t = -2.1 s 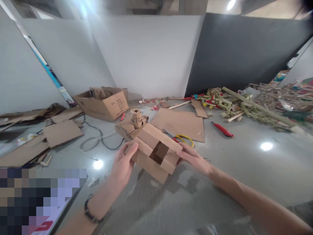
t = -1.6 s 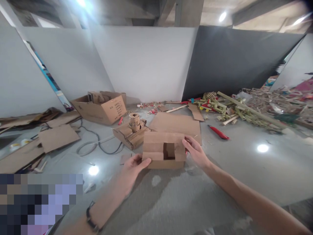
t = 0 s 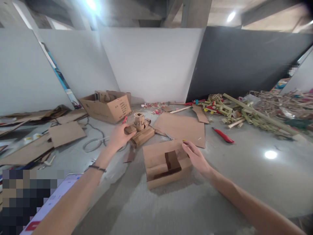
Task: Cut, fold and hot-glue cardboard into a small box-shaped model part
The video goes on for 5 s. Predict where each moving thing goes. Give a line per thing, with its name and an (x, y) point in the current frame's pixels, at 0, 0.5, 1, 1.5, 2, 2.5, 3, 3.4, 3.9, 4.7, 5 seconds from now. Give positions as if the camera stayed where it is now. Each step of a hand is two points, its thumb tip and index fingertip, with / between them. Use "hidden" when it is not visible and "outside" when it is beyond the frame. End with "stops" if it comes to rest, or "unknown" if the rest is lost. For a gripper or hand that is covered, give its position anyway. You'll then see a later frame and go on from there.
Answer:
folded cardboard box with square cutout: (167, 164) (168, 165) (168, 166) (167, 168) (166, 173) (166, 175) (164, 175) (164, 175) (162, 174) (162, 174) (163, 177)
cardboard tank model with round turret: (138, 131) (137, 129) (140, 132) (139, 137) (139, 140) stops
left hand: (136, 132)/(130, 128) (131, 140)/(131, 132) (133, 143)/(134, 135) (135, 142)/(133, 136) (150, 164)/(151, 145) (156, 182)/(160, 158) (153, 177)/(158, 165) (152, 175)/(160, 167) (153, 172)/(158, 170) (153, 177)/(157, 167) (153, 181)/(158, 159)
right hand: (183, 143)/(179, 145) (183, 144)/(179, 146) (183, 144)/(179, 147) (183, 145)/(179, 147) (182, 146)/(178, 147) (181, 152)/(177, 148) (179, 166)/(176, 161) (182, 163)/(176, 159) (181, 165)/(175, 163) stops

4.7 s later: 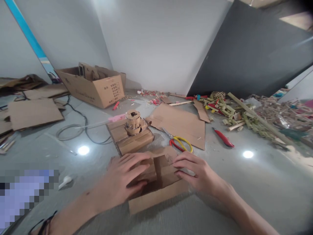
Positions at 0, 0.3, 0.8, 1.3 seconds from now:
left hand: (144, 181)/(149, 169) (143, 184)/(152, 159) (146, 180)/(146, 165) (143, 182)/(141, 162)
right hand: (178, 171)/(172, 170) (179, 172)/(173, 171) (186, 149)/(187, 144) (178, 146)/(181, 141)

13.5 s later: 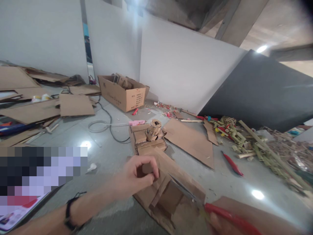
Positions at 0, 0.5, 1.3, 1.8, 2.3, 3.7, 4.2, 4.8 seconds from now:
folded cardboard box with square cutout: (169, 193) (167, 190) (167, 188) (167, 187) (163, 168) (169, 173) (166, 169) (168, 176)
scissors with red and yellow handles: hidden hidden (199, 205) (199, 201) (217, 165) (202, 158) stops
left hand: (151, 179)/(154, 181) (150, 179)/(153, 180) (150, 178)/(152, 179) (152, 179)/(154, 180) (152, 162)/(152, 165) (159, 179)/(168, 174) (158, 165)/(159, 156) (156, 177)/(160, 153)

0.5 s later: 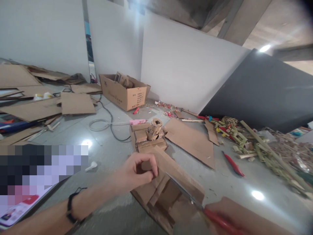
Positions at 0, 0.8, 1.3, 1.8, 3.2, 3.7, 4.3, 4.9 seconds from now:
folded cardboard box with square cutout: (168, 189) (167, 187) (167, 187) (164, 167) (169, 173) (166, 168) (168, 176) (169, 177)
scissors with red and yellow handles: hidden (199, 205) (199, 201) (218, 165) (202, 158) stops
left hand: (151, 178)/(153, 179) (151, 177)/(152, 178) (153, 178)/(154, 179) (152, 161)/(153, 164) (159, 178)/(168, 173) (158, 164)/(160, 155) (156, 176)/(161, 152) (159, 174)/(160, 164)

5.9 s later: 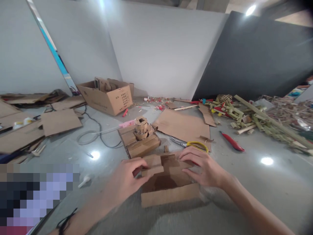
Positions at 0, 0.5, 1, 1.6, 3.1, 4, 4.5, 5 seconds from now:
folded cardboard box with square cutout: (169, 180) (170, 178) (169, 179) (170, 179) (169, 179) (168, 176) (166, 174) (165, 172)
cardboard tank model with round turret: (139, 138) (139, 138) (139, 138) (139, 138) (139, 138) (103, 136) (46, 132) (46, 132)
left hand: (151, 174)/(148, 173) (153, 183)/(149, 178) (148, 175)/(150, 175) (149, 175)/(150, 174) (135, 145)/(129, 130) unknown

